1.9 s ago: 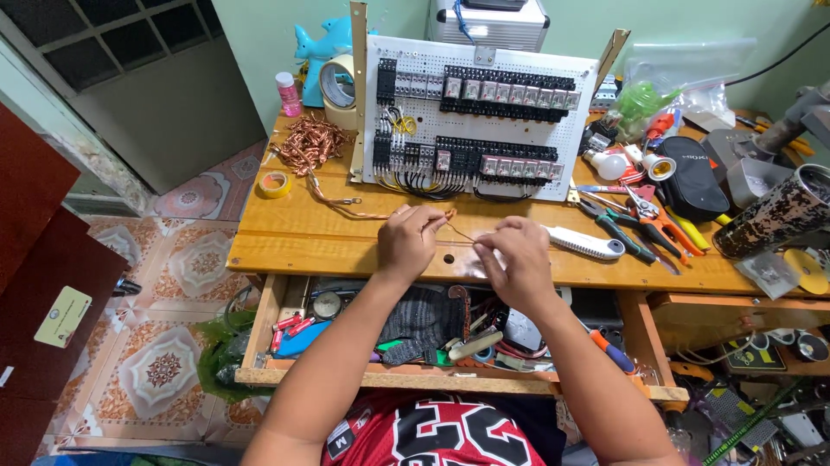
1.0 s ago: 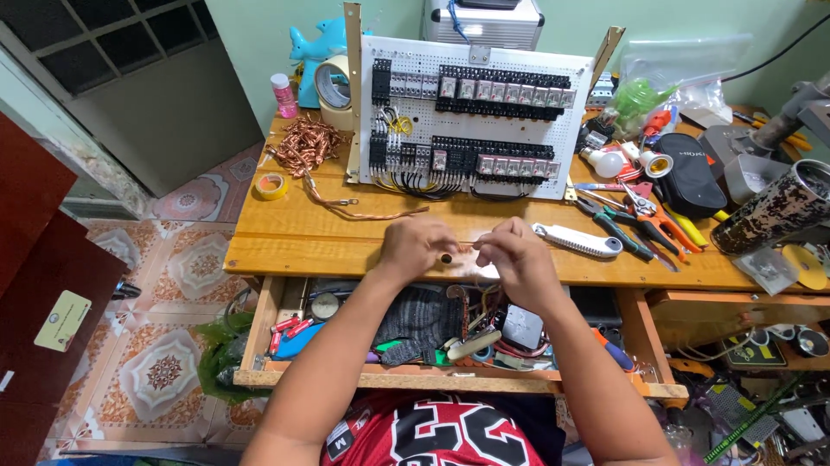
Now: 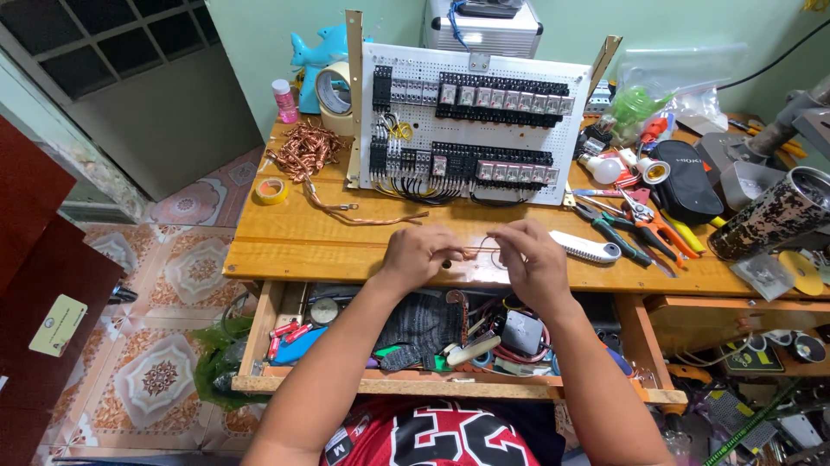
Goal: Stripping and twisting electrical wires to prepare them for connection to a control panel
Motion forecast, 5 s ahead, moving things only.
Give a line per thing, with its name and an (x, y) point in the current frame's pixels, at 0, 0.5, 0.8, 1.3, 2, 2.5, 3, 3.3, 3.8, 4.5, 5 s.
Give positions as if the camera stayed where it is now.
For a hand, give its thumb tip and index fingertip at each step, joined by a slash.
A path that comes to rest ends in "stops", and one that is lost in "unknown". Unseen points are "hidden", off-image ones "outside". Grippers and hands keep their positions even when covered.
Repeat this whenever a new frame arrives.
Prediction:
thin yellow wire with twisted copper strands: (472, 249) (464, 241) (467, 251) (452, 221) (475, 251) (470, 260) (452, 219) (460, 244) (473, 253) (463, 230) (463, 231)
left hand: (463, 253)/(461, 251) (465, 242)/(464, 237) (457, 248)/(458, 249) (444, 221)/(443, 217) (469, 252)/(468, 247) (463, 261)/(465, 262) (446, 221)/(443, 216) (452, 238)/(451, 237) (467, 249)/(466, 249) (453, 227)/(451, 224) (457, 229)/(454, 227)
right hand: (498, 240)/(489, 235) (454, 268)/(453, 264) (476, 257)/(470, 252) (456, 271)/(448, 271) (468, 259)/(461, 252) (483, 251)/(480, 255) (461, 261)/(454, 258) (476, 253)/(469, 247) (467, 256)/(468, 253) (467, 254)/(466, 247) (478, 243)/(471, 235)

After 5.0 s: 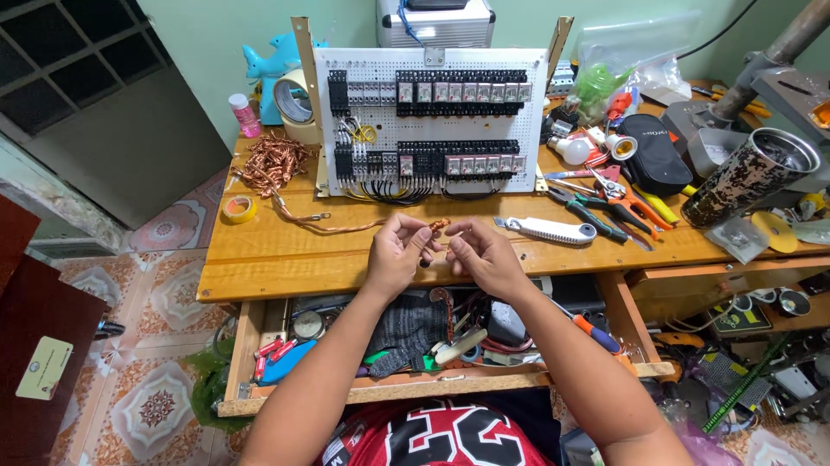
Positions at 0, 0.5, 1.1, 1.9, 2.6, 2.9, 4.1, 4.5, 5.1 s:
thin yellow wire with twisted copper strands: (436, 229) (432, 237) (434, 240) (409, 224) (467, 274) (410, 221) (431, 241) (445, 251) (448, 256)
left hand: (430, 228)/(427, 226) (427, 228)/(425, 227) (429, 228)/(427, 228) (393, 209)/(393, 211) (456, 270)/(455, 262) (408, 218)/(405, 218) (429, 231)/(427, 226) (442, 241)/(440, 236) (446, 251)/(445, 246)
right hand: (452, 239)/(444, 232) (465, 241)/(457, 232) (471, 230)/(467, 225) (469, 230)/(468, 228) (489, 214)/(487, 213) (442, 256)/(442, 254) (443, 244)/(443, 243) (457, 235)/(455, 235) (455, 244)/(452, 244)

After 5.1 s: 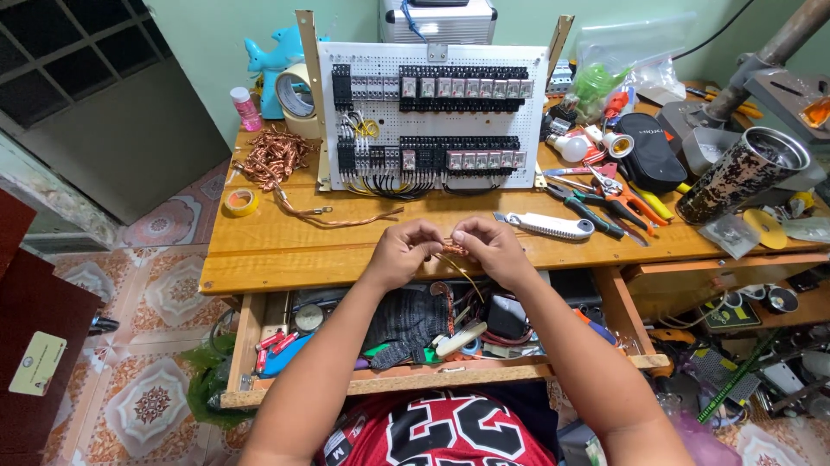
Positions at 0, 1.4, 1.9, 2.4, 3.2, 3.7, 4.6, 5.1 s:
thin yellow wire with twisted copper strands: (449, 250) (444, 250) (451, 246) (425, 214) (454, 258) (422, 219) (452, 260) (435, 245)
left hand: (447, 246)/(445, 240) (451, 252)/(449, 242) (459, 248)/(456, 249) (425, 216)/(420, 213) (444, 256)/(445, 250) (416, 216)/(413, 218) (444, 254)/(441, 255) (434, 239)/(427, 239)
right hand: (456, 238)/(453, 238) (451, 245)/(454, 230) (461, 246)/(447, 230) (430, 272)/(418, 237) (471, 225)/(469, 225) (446, 261)/(434, 263) (463, 233)/(461, 236) (450, 253)/(442, 250)

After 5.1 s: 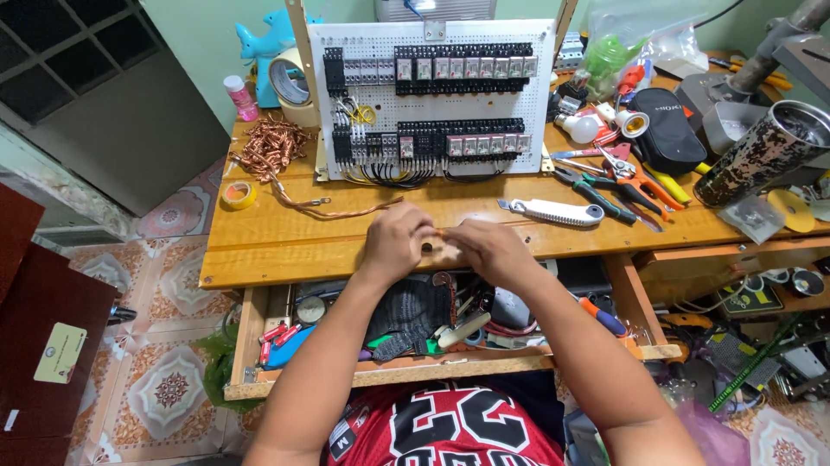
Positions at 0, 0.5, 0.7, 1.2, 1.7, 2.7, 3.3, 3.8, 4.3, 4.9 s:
thin yellow wire with twisted copper strands: (437, 234) (436, 224) (441, 232) (444, 225) (433, 214) (443, 236) (433, 220) (426, 216) (419, 215) (429, 234)
left hand: (436, 228)/(430, 228) (430, 217)/(426, 220) (438, 227)/(430, 229) (437, 222)/(439, 222) (420, 207)/(419, 212) (442, 231)/(437, 229) (425, 214)/(432, 217) (415, 208)/(422, 213) (408, 203)/(415, 208) (427, 214)/(428, 208)
right hand: (453, 242)/(445, 239) (446, 246)/(441, 241) (449, 254)/(444, 244) (450, 234)/(452, 232) (448, 240)/(446, 236) (449, 243)/(445, 238) (453, 230)/(454, 230) (455, 228)/(461, 231) (455, 232)/(461, 235) (437, 254)/(442, 254)

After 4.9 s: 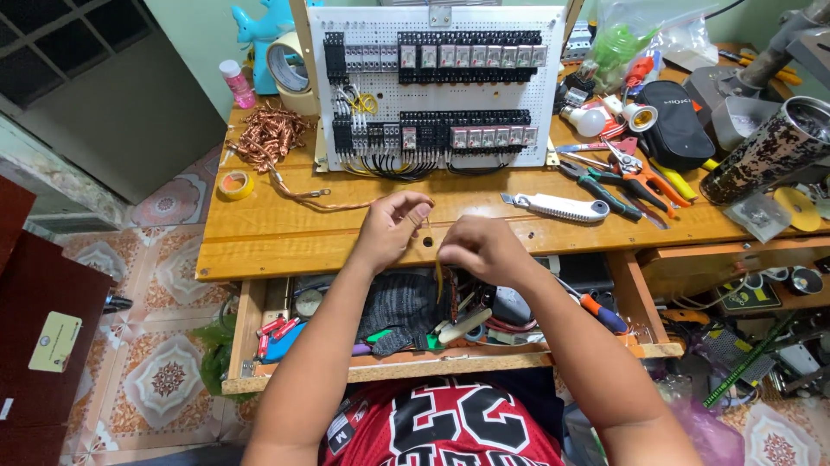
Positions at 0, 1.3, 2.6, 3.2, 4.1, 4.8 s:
thin yellow wire with twisted copper strands: (429, 227) (463, 223) (452, 218) (446, 215) (420, 208) (372, 198)
left hand: (427, 205)/(429, 200) (457, 232)/(459, 226) (447, 220)/(447, 215) (450, 202)/(443, 186) (375, 206)/(375, 200) (365, 175)/(364, 182)
right hand: (437, 247)/(442, 247) (464, 233)/(456, 205) (466, 217)/(464, 216) (452, 228)/(451, 205) (468, 211)/(465, 211) (455, 169)/(448, 153)

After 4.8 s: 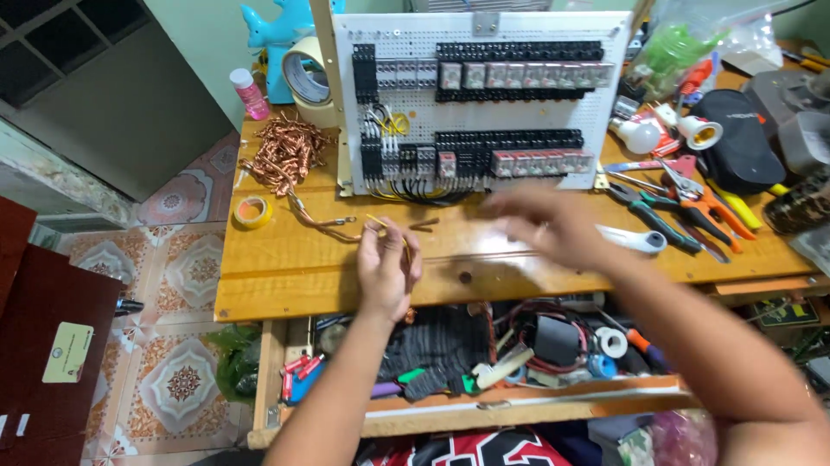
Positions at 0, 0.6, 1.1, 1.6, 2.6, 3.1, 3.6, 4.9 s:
thin yellow wire with twisted copper strands: (402, 246) (413, 254) (413, 254) (414, 253) (414, 253) (411, 254) (422, 214) (422, 216)
orange and black pliers: (689, 216) (689, 216) (689, 216) (689, 216) (689, 216) (689, 216) (691, 200) (480, 238)
left hand: (394, 223)/(392, 227) (416, 243)/(417, 239) (415, 247)/(413, 255) (416, 251)/(413, 255) (416, 250)/(413, 255) (414, 247)/(414, 240) (416, 224)/(422, 225) (411, 227)/(417, 224)

